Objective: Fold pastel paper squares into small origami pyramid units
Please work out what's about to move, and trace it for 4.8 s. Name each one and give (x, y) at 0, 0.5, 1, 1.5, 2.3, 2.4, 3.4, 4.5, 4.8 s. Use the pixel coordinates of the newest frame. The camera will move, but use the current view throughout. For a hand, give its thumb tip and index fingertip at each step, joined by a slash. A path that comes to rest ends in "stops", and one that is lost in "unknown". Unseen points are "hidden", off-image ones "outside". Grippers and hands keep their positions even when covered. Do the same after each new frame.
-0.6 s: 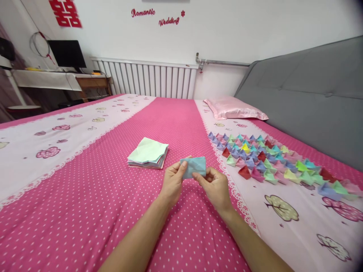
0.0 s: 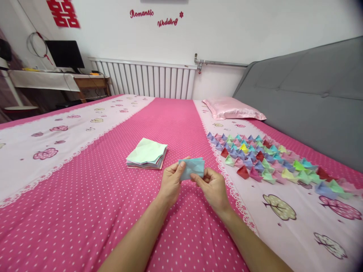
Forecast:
light blue origami paper: (192, 168) (191, 167) (201, 169) (197, 163) (197, 170) (196, 170) (197, 164) (200, 166) (196, 169)
left hand: (185, 162)/(189, 160) (186, 161)/(190, 166) (201, 178)/(197, 183) (197, 172)/(194, 176) (193, 176)/(191, 178) (191, 174)/(188, 177) (196, 172)/(196, 175) (196, 174)/(198, 170) (193, 170)/(196, 165)
right hand: (192, 174)/(197, 179) (196, 171)/(203, 166) (210, 162)/(213, 158) (204, 165)/(207, 174) (203, 167)/(204, 157) (203, 168)/(203, 160) (202, 170)/(207, 152) (202, 171)/(203, 170) (203, 171)/(198, 172)

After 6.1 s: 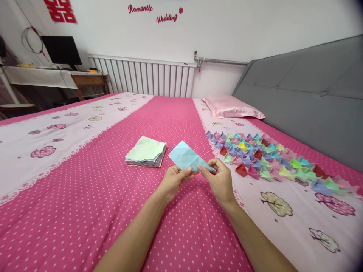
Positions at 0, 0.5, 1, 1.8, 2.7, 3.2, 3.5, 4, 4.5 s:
light blue origami paper: (188, 158) (189, 162) (188, 162) (186, 161) (191, 163) (199, 163) (195, 165) (194, 159) (197, 161)
left hand: (194, 169)/(196, 166) (194, 170)/(193, 168) (194, 170)/(192, 171) (194, 171)/(192, 172) (182, 170)/(185, 167) (188, 168)/(190, 161) (191, 168)/(190, 162) (192, 168)/(193, 159) (195, 170)/(187, 152)
right hand: (200, 166)/(207, 167) (204, 162)/(210, 159) (200, 165)/(202, 172) (211, 158)/(207, 164) (197, 172)/(202, 147) (200, 173)/(195, 168) (199, 175)/(194, 172) (201, 165)/(199, 165) (201, 164)/(211, 164)

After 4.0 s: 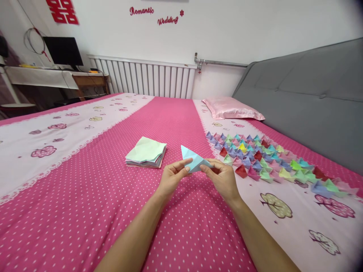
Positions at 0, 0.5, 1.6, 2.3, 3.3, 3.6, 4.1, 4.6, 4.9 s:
light blue origami paper: (195, 160) (197, 161) (193, 164) (191, 157) (197, 173) (197, 173) (199, 172) (201, 176) (201, 177)
left hand: (192, 168)/(193, 160) (195, 170)/(187, 153) (198, 176)/(196, 178) (190, 166)/(188, 169) (191, 166)/(189, 175) (191, 166)/(189, 176) (193, 167)/(191, 176) (195, 168)/(195, 167) (207, 181)/(205, 167)
right hand: (201, 166)/(199, 166) (201, 165)/(211, 165) (201, 165)/(204, 170) (212, 159)/(207, 163) (203, 169)/(200, 162) (202, 169)/(200, 161) (198, 173)/(197, 161) (196, 172)/(197, 165) (202, 174)/(197, 166)

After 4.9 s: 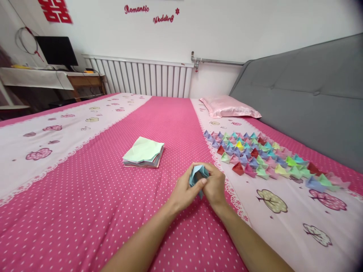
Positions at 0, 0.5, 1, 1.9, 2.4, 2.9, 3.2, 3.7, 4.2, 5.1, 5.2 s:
light blue origami paper: (199, 176) (194, 178) (191, 183) (187, 184) (188, 183) stops
left hand: (204, 180)/(202, 166) (190, 177)/(195, 166) (188, 183)/(190, 175) (190, 190)/(183, 175) (187, 191)/(183, 176) (183, 191)/(181, 184) (179, 187)/(178, 186) (181, 187)/(184, 182) (182, 185)/(184, 182) (178, 180)/(179, 178) (178, 180)/(179, 178)
right hand: (199, 173)/(194, 165) (198, 173)/(190, 168) (195, 182)/(190, 186) (190, 190)/(186, 174) (192, 194)/(185, 181) (199, 194)/(189, 190) (200, 191)/(191, 184) (197, 189)/(192, 180) (196, 182)/(192, 180) (194, 179)/(191, 177) (191, 179)/(191, 177)

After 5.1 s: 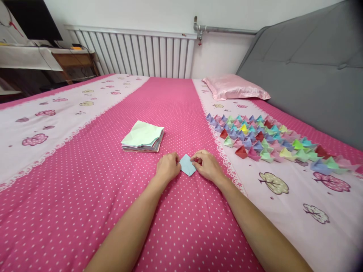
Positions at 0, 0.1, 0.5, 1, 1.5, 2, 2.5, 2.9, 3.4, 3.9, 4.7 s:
light blue origami paper: (188, 165) (187, 164) (187, 164) (188, 166) (188, 154) (187, 158) (188, 160) (187, 160) (186, 155) (191, 156) (186, 156)
left hand: (177, 164)/(178, 162) (178, 164)/(179, 162) (179, 164)/(178, 162) (174, 165)/(181, 162) (183, 164)/(187, 159) (186, 166)/(186, 158) (186, 170)/(188, 162) (186, 169)/(188, 161) (185, 164)/(185, 154) (192, 162)/(191, 152) (190, 159)/(186, 165)
right hand: (193, 162)/(191, 161) (191, 163)/(190, 161) (192, 163)/(191, 160) (203, 166)/(189, 160) (195, 155)/(190, 154) (191, 163)/(189, 144) (192, 164)/(187, 145) (192, 162)/(187, 145) (193, 159)/(188, 151) (189, 161)/(192, 157) (190, 158)/(193, 141)

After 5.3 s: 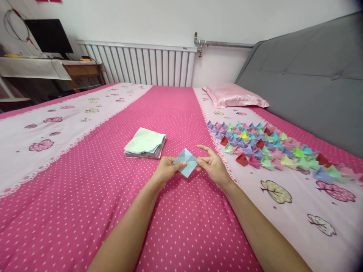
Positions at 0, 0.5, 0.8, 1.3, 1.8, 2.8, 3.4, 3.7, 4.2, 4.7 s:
left hand: (190, 163)/(187, 169) (192, 168)/(192, 169) (191, 166)/(190, 165) (191, 165)/(188, 168) (191, 165)/(191, 167) (196, 164)/(192, 162) (194, 161)/(190, 163) (194, 162)/(189, 165) (195, 164)/(189, 169) (193, 162)/(189, 165)
right hand: (195, 160)/(197, 146) (194, 163)/(197, 151) (196, 160)/(200, 151) (191, 165)/(189, 156) (192, 165)/(191, 157) (195, 164)/(192, 161) (196, 162)/(197, 160) (197, 162)/(198, 161) (195, 163)/(194, 164) (195, 162)/(204, 163)

